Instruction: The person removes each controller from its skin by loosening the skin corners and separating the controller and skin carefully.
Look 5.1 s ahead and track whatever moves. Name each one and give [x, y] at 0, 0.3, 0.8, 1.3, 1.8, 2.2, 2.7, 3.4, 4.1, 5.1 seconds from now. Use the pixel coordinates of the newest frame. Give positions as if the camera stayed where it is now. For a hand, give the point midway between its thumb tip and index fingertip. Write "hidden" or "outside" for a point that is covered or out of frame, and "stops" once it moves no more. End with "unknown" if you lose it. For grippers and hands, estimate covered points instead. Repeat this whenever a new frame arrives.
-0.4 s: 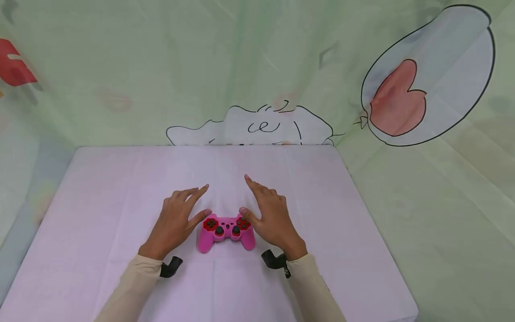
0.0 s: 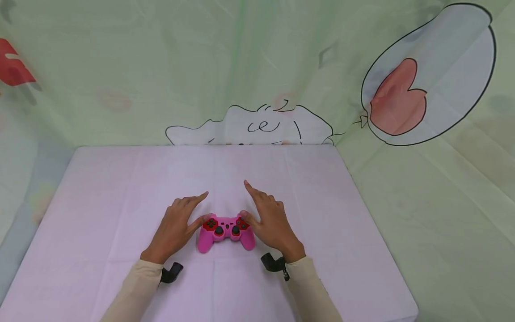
left hand: [221, 206] [221, 210] [224, 216] [227, 219] [226, 220] [225, 220] [224, 215] stops
right hand: [253, 197] [254, 203] [253, 213] [252, 219] [254, 218] [254, 218] [252, 213] stops

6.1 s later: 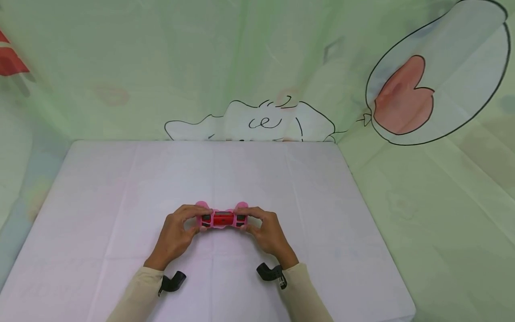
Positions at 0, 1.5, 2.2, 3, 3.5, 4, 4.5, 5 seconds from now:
right hand: [249, 221] [241, 224] [247, 224] [247, 223] [247, 227] [250, 232] [258, 230] [251, 221]

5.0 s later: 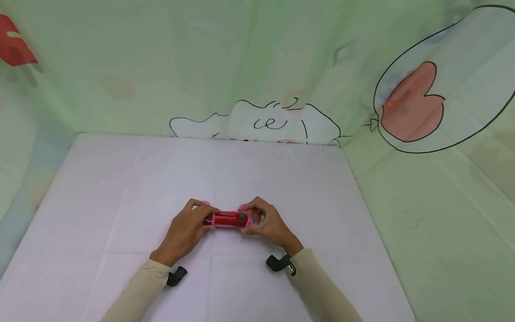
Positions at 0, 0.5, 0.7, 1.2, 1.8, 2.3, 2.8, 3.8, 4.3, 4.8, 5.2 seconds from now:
left hand: [229, 219] [232, 221] [232, 218] [225, 219] [225, 222] [226, 223] [222, 229] [214, 234] [214, 226] [218, 226] [214, 215]

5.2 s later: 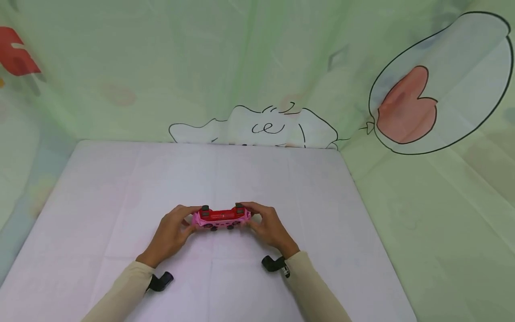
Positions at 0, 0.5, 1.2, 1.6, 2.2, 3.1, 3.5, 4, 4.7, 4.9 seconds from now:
right hand: [251, 215] [252, 210] [250, 210] [253, 214] [254, 216] [253, 217] [256, 219] [257, 222] stops

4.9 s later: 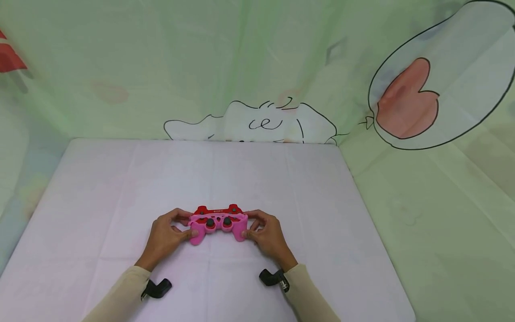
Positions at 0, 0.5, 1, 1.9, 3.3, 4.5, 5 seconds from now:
left hand: [208, 224] [208, 226] [207, 225] [209, 224] [217, 221] [222, 221] [222, 224]
right hand: [254, 224] [254, 224] [254, 223] [249, 222] [232, 222] [224, 218] [225, 224]

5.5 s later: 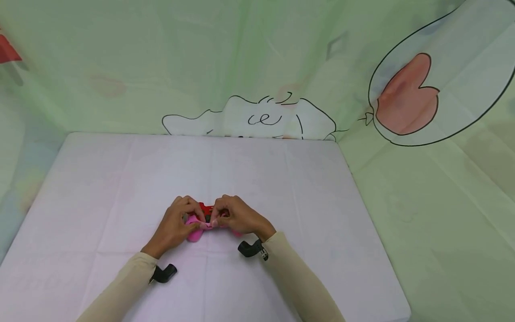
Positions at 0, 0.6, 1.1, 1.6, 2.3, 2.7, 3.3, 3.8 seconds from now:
red game controller: [209, 211] [211, 211] [215, 212] [222, 210] stops
left hand: [217, 224] [218, 220] [219, 214] [237, 218] [237, 217] [235, 222] [235, 222] [233, 218]
right hand: [225, 225] [224, 221] [233, 214] [239, 217] [239, 212] [241, 220] [240, 220] [242, 216]

